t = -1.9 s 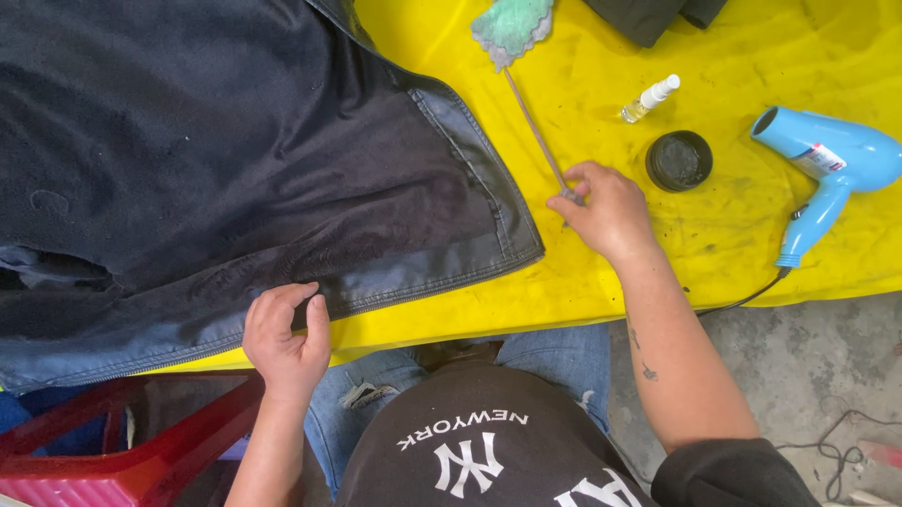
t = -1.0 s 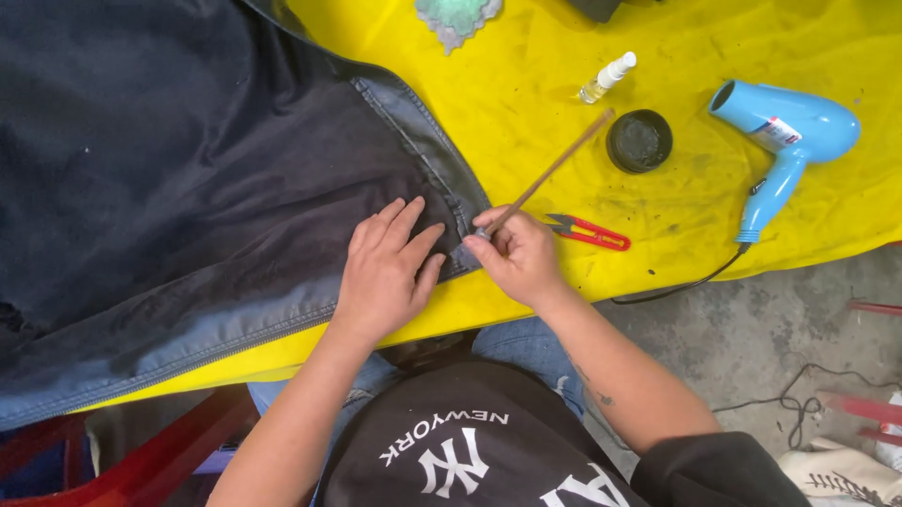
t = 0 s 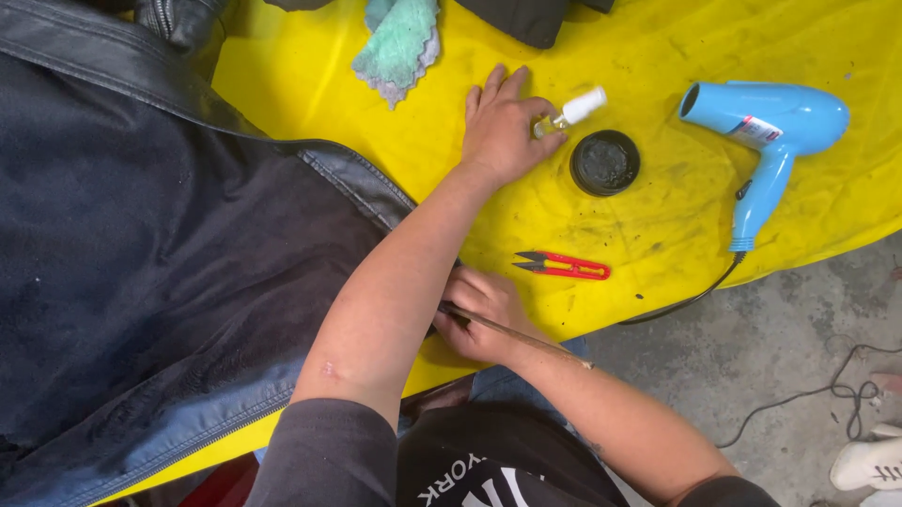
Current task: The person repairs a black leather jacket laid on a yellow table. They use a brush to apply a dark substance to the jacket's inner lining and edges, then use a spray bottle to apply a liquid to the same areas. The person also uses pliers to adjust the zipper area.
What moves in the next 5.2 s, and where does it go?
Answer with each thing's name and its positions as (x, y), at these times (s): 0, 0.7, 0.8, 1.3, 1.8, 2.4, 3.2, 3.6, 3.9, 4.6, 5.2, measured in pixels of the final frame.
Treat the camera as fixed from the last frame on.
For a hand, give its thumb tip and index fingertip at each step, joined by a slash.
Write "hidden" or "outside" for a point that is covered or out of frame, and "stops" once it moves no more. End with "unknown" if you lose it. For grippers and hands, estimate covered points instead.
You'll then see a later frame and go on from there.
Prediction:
wooden-handled brush with grey tip: (516, 335) (517, 309) (510, 293) (514, 281) (527, 295) (527, 319) (485, 282) (487, 302) (447, 309) (497, 254) (528, 240)
small clear spray bottle with white top: (568, 114) (440, 164) (431, 187) (373, 232) (365, 237) (374, 240) (367, 228) (360, 225) (350, 229) (354, 225) (357, 227)
left hand: (564, 136)/(556, 119) (464, 211)/(444, 175) (450, 233)/(435, 191) (386, 253)/(392, 235) (383, 251)/(377, 224) (349, 252)/(376, 221) (363, 252)/(375, 223) (358, 249)/(369, 223) (358, 250)/(362, 225) (363, 247)/(365, 223) (370, 248)/(367, 225)
right hand: (426, 309)/(429, 295) (431, 286)/(432, 283) (428, 290)/(433, 289) (422, 295)/(430, 295) (426, 298)/(429, 305) (429, 304)/(429, 306) (431, 333)/(426, 321) (440, 325)/(442, 312) (400, 326)/(404, 316) (447, 315)/(444, 306) (449, 287)/(451, 281)

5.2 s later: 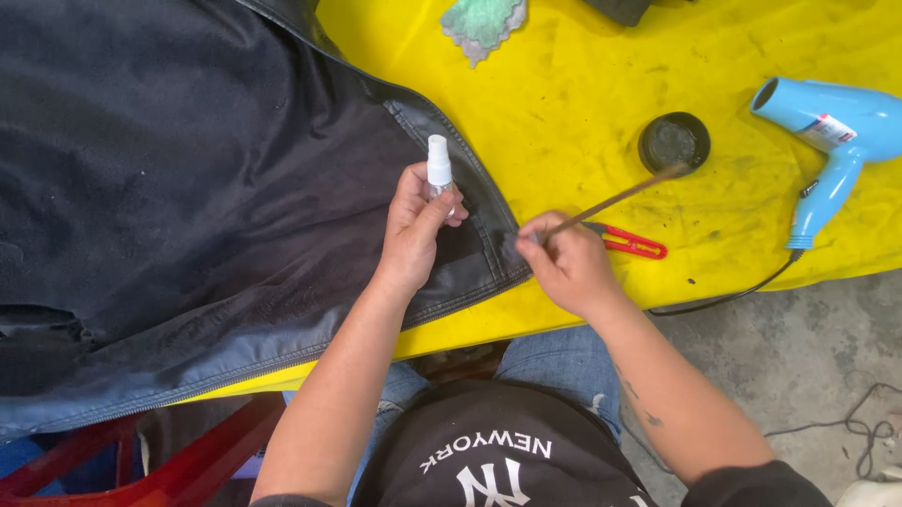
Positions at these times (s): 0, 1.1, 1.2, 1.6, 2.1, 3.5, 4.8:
wooden-handled brush with grey tip: (605, 204) (563, 207) (563, 206) (604, 208) (547, 139) (577, 247) (587, 230)
small clear spray bottle with white top: (440, 172) (586, 106) (589, 108) stops
left hand: (449, 193)/(448, 173) (590, 127)/(593, 99) (589, 128)/(592, 98) (568, 128)/(552, 58) (464, 212)/(464, 189) stops
right hand: (519, 243)/(519, 239) (512, 241)/(515, 237) (512, 241)/(514, 238) (521, 227)/(524, 220) (487, 190)/(490, 176) (511, 275)/(511, 262) (509, 262)/(527, 276)

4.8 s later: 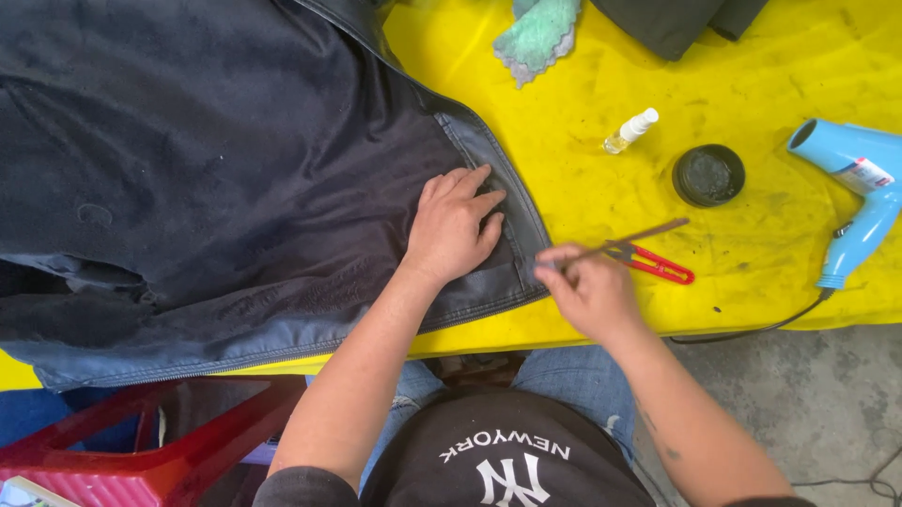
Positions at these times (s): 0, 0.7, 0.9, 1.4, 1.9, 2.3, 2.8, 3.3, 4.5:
wooden-handled brush with grey tip: (615, 244) (587, 221) (592, 255) (563, 246) (510, 291) (626, 246) (614, 251) (623, 255) (584, 260)
left hand: (497, 218)/(501, 199) (505, 224)/(501, 202) (501, 225)/(502, 203) (497, 224)/(501, 201) (498, 225)/(502, 202) (499, 225)/(502, 207) (498, 225)/(501, 210) (497, 224)/(502, 211) (497, 231)/(503, 217)
right hand: (536, 267)/(552, 283) (526, 240)/(524, 231) (525, 267)/(524, 256) (512, 250)/(509, 240) (482, 290)/(482, 281) (555, 259)/(560, 253) (554, 258)/(560, 253) (564, 253)/(566, 252) (526, 264)/(530, 260)

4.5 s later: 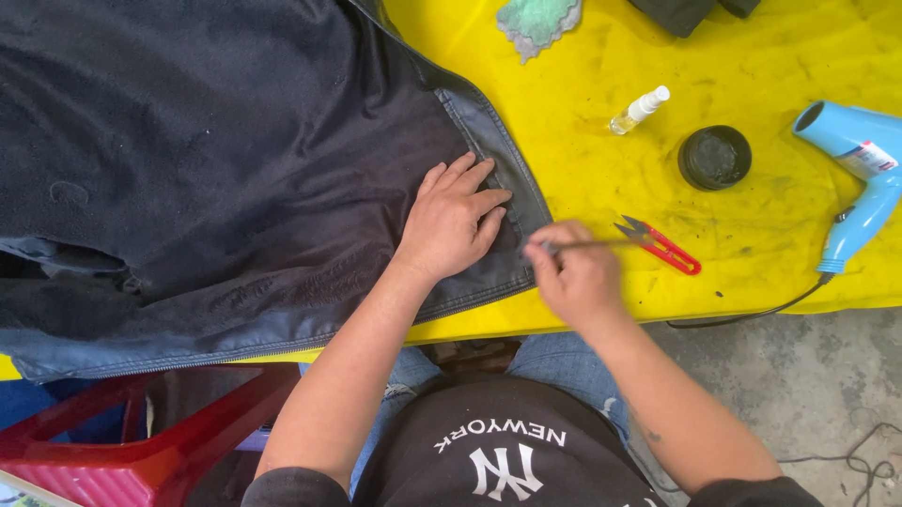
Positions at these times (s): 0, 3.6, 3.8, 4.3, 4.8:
wooden-handled brush with grey tip: (588, 245) (539, 284) (611, 216) (627, 184) (614, 196)
black leather jacket: (223, 146) (220, 143) (236, 140) stops
left hand: (499, 215)/(506, 200) (235, 488)/(220, 444) (395, 351)/(394, 341) (478, 239)/(478, 204) (487, 266)/(480, 203)
right hand: (528, 249)/(532, 245) (492, 275)/(507, 268) (529, 227)/(551, 232) (556, 201)/(574, 198) (538, 211)/(558, 210)

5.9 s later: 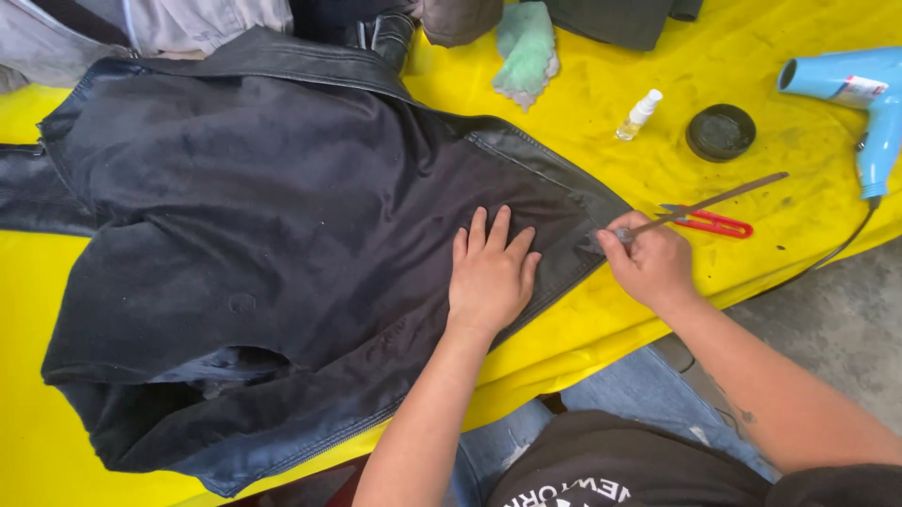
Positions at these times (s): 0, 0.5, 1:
wooden-handled brush with grey tip: (693, 208) (721, 177) (657, 187)
left hand: (537, 254)/(532, 232) (529, 255)/(528, 231) (518, 246)/(517, 221)
right hand: (605, 235)/(609, 236) (633, 206)/(640, 202) (579, 220)/(593, 218)

